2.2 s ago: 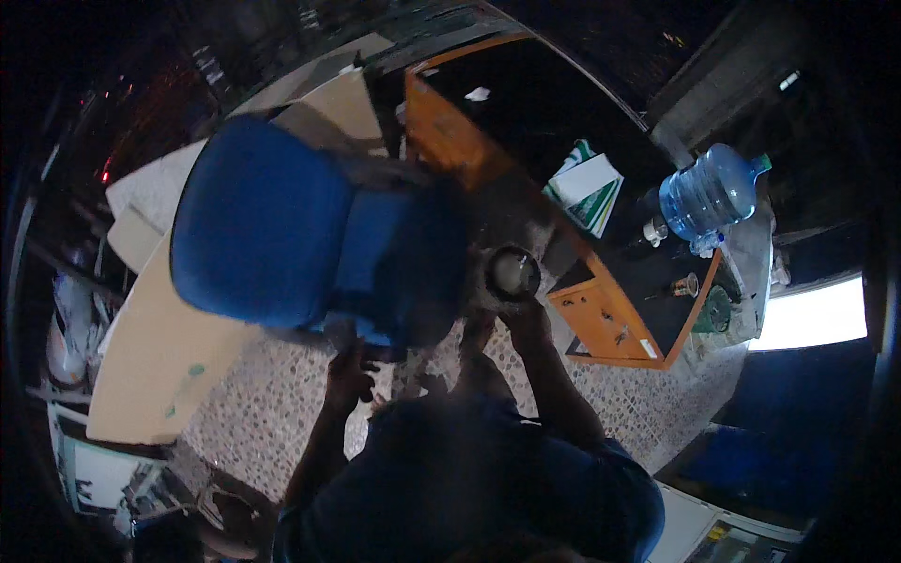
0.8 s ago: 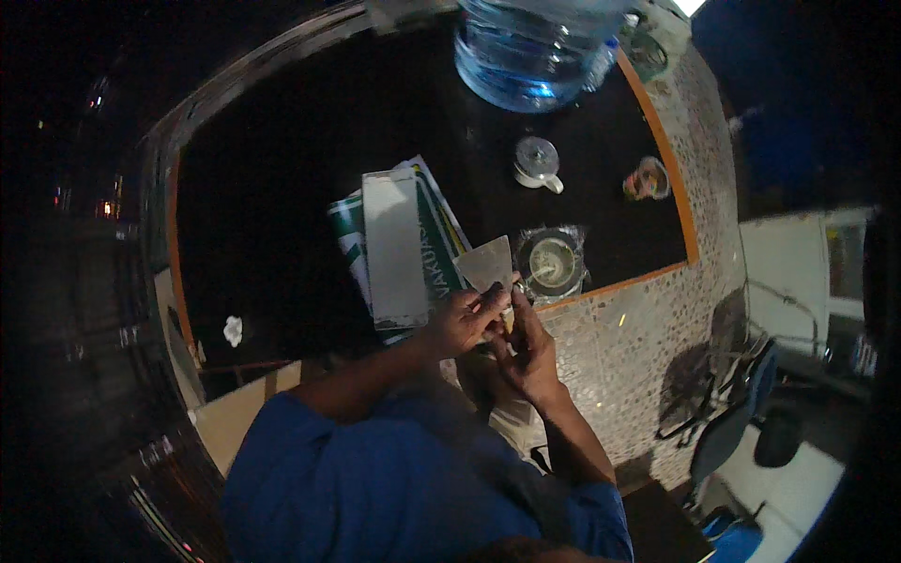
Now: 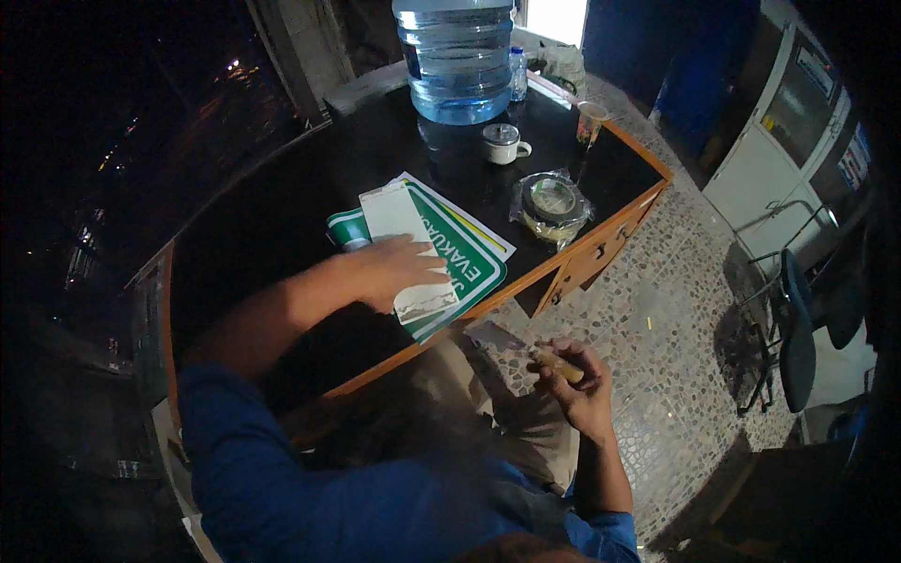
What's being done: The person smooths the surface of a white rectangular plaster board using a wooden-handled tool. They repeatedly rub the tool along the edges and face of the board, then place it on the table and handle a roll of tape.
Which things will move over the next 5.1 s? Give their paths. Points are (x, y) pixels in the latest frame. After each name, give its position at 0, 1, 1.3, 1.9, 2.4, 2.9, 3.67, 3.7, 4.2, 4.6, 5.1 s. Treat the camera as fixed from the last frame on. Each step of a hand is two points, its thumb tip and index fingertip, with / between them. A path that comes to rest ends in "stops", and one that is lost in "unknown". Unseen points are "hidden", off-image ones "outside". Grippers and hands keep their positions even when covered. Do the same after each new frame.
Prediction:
wooden-handled putty knife: (532, 353) (553, 363) (540, 378) (536, 376) (549, 374) (544, 383) (590, 322) (588, 342) (571, 370) (579, 348) (550, 364)
white rectangular plaster board: (407, 251) (473, 257) (474, 258) (474, 255) (474, 256) stops
left hand: (391, 302)/(444, 282) (490, 294)/(520, 276) (495, 303)/(516, 276) (494, 302)/(524, 272) (493, 303)/(523, 273) (494, 300)/(524, 272) (494, 299)/(523, 273) (495, 299)/(523, 273) (491, 303)/(522, 275) (488, 304)/(520, 279) (485, 308)/(517, 284)
right hand: (547, 376)/(552, 350) (546, 362)/(549, 345) (529, 357)/(523, 334) (530, 358)/(524, 328) (540, 359)/(533, 330) (547, 349)/(541, 318) (569, 337)/(564, 308) (581, 328)/(577, 301) (569, 338)/(572, 304) (564, 346)/(568, 310) (560, 346)/(561, 315)

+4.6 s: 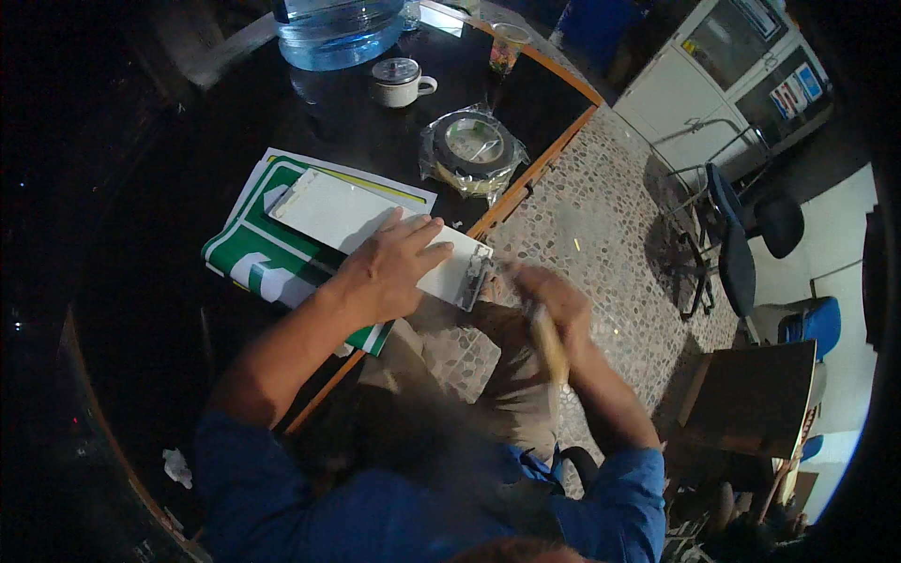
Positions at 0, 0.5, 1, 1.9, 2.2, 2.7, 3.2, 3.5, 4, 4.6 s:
wooden-handled putty knife: (536, 312) (506, 336) (532, 277) (528, 295) (513, 304) (535, 411) (514, 367) (537, 333) (536, 348) (515, 354)
white rectangular plaster board: (383, 235) (384, 231) (412, 247) (418, 257) (392, 297) (408, 259) (406, 259) (400, 257) (421, 254) (434, 256)
left hand: (414, 279)/(447, 241) (412, 284)/(444, 248) (429, 290)/(467, 264) (454, 311)/(435, 352) (412, 323)/(433, 283) (442, 309)/(467, 262) (438, 303)/(459, 261) (431, 297)/(453, 257) (458, 301)/(468, 268) (464, 299)/(477, 271)
right hand: (516, 311)/(515, 271) (511, 311)/(507, 277) (515, 280)/(500, 280) (504, 294)/(491, 298) (492, 306)/(476, 311) (519, 392)/(526, 365) (501, 369)/(509, 336) (509, 356)/(516, 329) (517, 342)/(519, 327) (511, 353)/(509, 334)

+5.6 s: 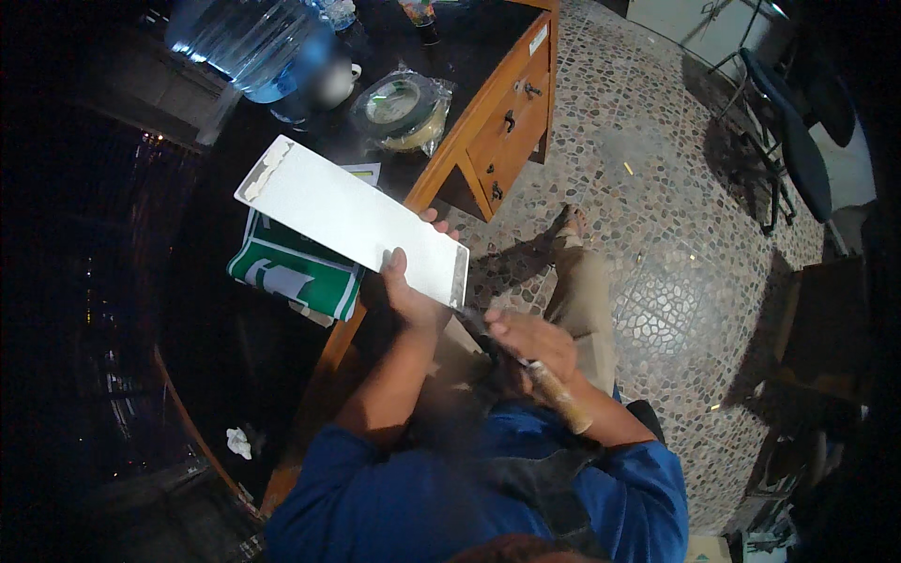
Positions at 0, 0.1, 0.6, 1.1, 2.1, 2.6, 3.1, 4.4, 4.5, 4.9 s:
wooden-handled putty knife: (528, 366) (508, 311) (519, 288) (527, 295) (514, 333) (526, 293) (543, 272) (572, 218) (560, 259) (511, 261)
white rectangular plaster board: (355, 221) (351, 215) (352, 225) (366, 225) (374, 212) (361, 203) (366, 281) (442, 332) (442, 331) (438, 340)
left hand: (387, 249)/(413, 211) (384, 253)/(413, 213) (377, 257)/(409, 214) (391, 257)/(421, 212) (392, 245)/(429, 198) (395, 244)/(418, 197) (441, 292)/(426, 222) (433, 275)/(496, 269) (426, 277)/(472, 271) (429, 287)/(474, 285)
right hand: (503, 345)/(490, 318) (497, 326)/(485, 301) (502, 292)/(495, 270) (510, 296)/(507, 262) (507, 315)/(500, 284) (505, 292)/(505, 268) (521, 270)/(510, 282) (539, 218)/(543, 207) (523, 261)/(526, 230) (504, 282)/(499, 246)

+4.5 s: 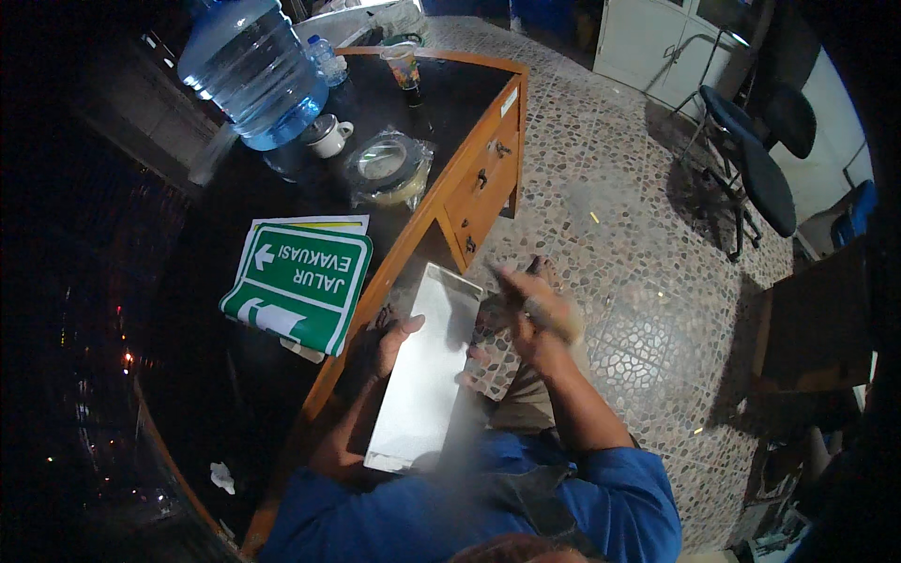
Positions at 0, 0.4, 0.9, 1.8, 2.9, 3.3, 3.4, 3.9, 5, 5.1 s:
wooden-handled putty knife: (532, 298) (488, 304) (496, 319) (516, 327) (516, 330) (503, 373) (524, 325) (500, 362) (508, 339) (557, 290)
white rectangular plaster board: (427, 369) (422, 376) (419, 383) (421, 386) (417, 391) stops
left hand: (411, 318)/(452, 315) (414, 327)/(455, 327) (393, 322)/(430, 316) (412, 323)/(448, 325) (419, 340)/(458, 352) (417, 347)/(454, 356) (422, 347)/(461, 353) (422, 357)/(460, 361) (408, 344)/(446, 356) (408, 345)/(445, 358)
right hand: (499, 301)/(502, 274) (482, 324)/(478, 291) (487, 326)/(484, 301) (504, 333)/(500, 308) (508, 337)/(501, 311) (505, 349)/(492, 326) (515, 332)/(504, 308) (491, 357)/(475, 334) (501, 341)/(492, 322) (532, 306)/(529, 290)

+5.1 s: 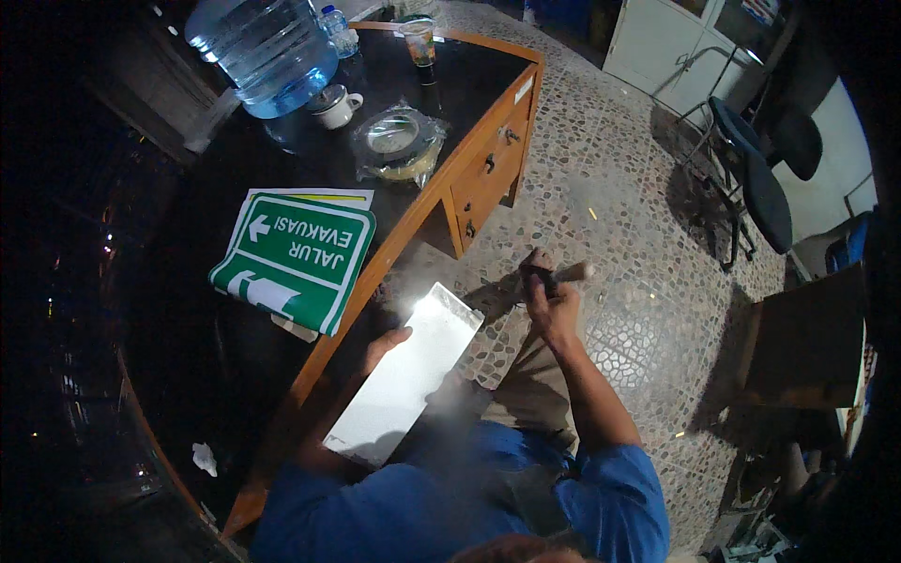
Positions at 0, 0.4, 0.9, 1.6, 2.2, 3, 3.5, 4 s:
wooden-handled putty knife: (555, 276) (509, 290) (486, 297) (543, 281) (527, 283) (502, 287) (493, 296) (508, 289)
white rectangular plaster board: (405, 376) (401, 371) (414, 365) (401, 358) (417, 344) (435, 326) (437, 334) (448, 333)
left hand: (399, 325)/(436, 339) (406, 331)/(443, 342) (422, 329)/(435, 329) (354, 303)/(404, 294) (412, 348)/(449, 284) (422, 307)/(430, 277) (434, 310)/(440, 285) (444, 311)/(444, 286)
right hand: (529, 291)/(526, 274) (476, 316)/(476, 305) (460, 315)/(461, 309) (531, 268)/(518, 264) (496, 270)/(500, 252) (469, 273)/(460, 277) (454, 287)/(455, 295) (469, 284)/(482, 277)

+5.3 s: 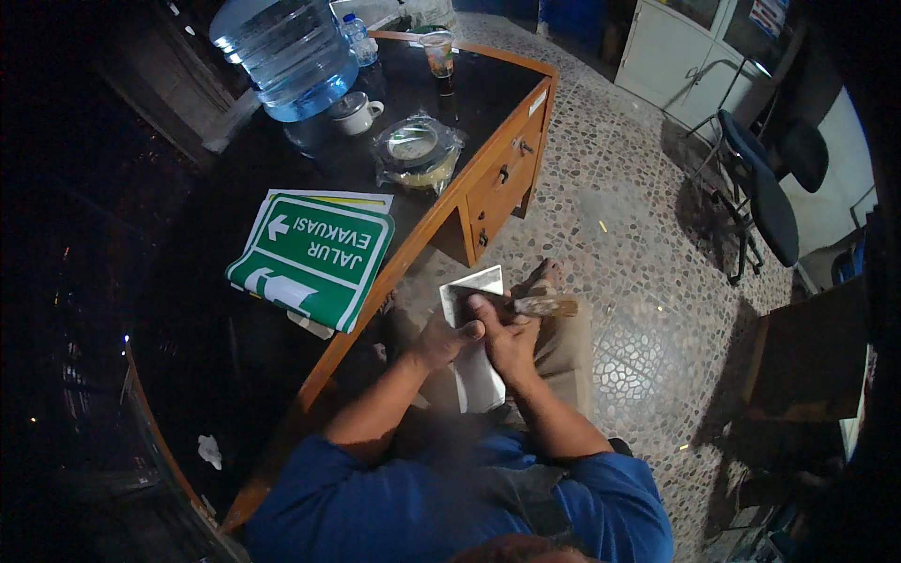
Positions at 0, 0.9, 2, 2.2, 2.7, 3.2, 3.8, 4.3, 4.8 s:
wooden-handled putty knife: (512, 305) (517, 306) (548, 299) (544, 296) (542, 296) (524, 305) (531, 288) (533, 320) (543, 316)
white rectangular plaster board: (474, 339) (481, 340) (477, 335) (475, 336) (474, 337) (476, 336) (489, 343) (485, 346) (494, 334)
left hand: (480, 331)/(493, 287) (483, 323)/(496, 283) (485, 338)/(479, 286) (481, 338)/(479, 287) (486, 345)/(481, 281) (486, 333)/(484, 279) (470, 297)/(488, 293) (460, 283)/(478, 290) (459, 242)/(492, 254)
right hand: (489, 289)/(487, 298) (488, 294)/(492, 292) (505, 290)/(509, 296) (503, 286)/(533, 272) (501, 283)/(498, 296) (493, 286)/(490, 290) (500, 284)/(504, 293) (512, 310)/(515, 304) (519, 311)/(518, 315)

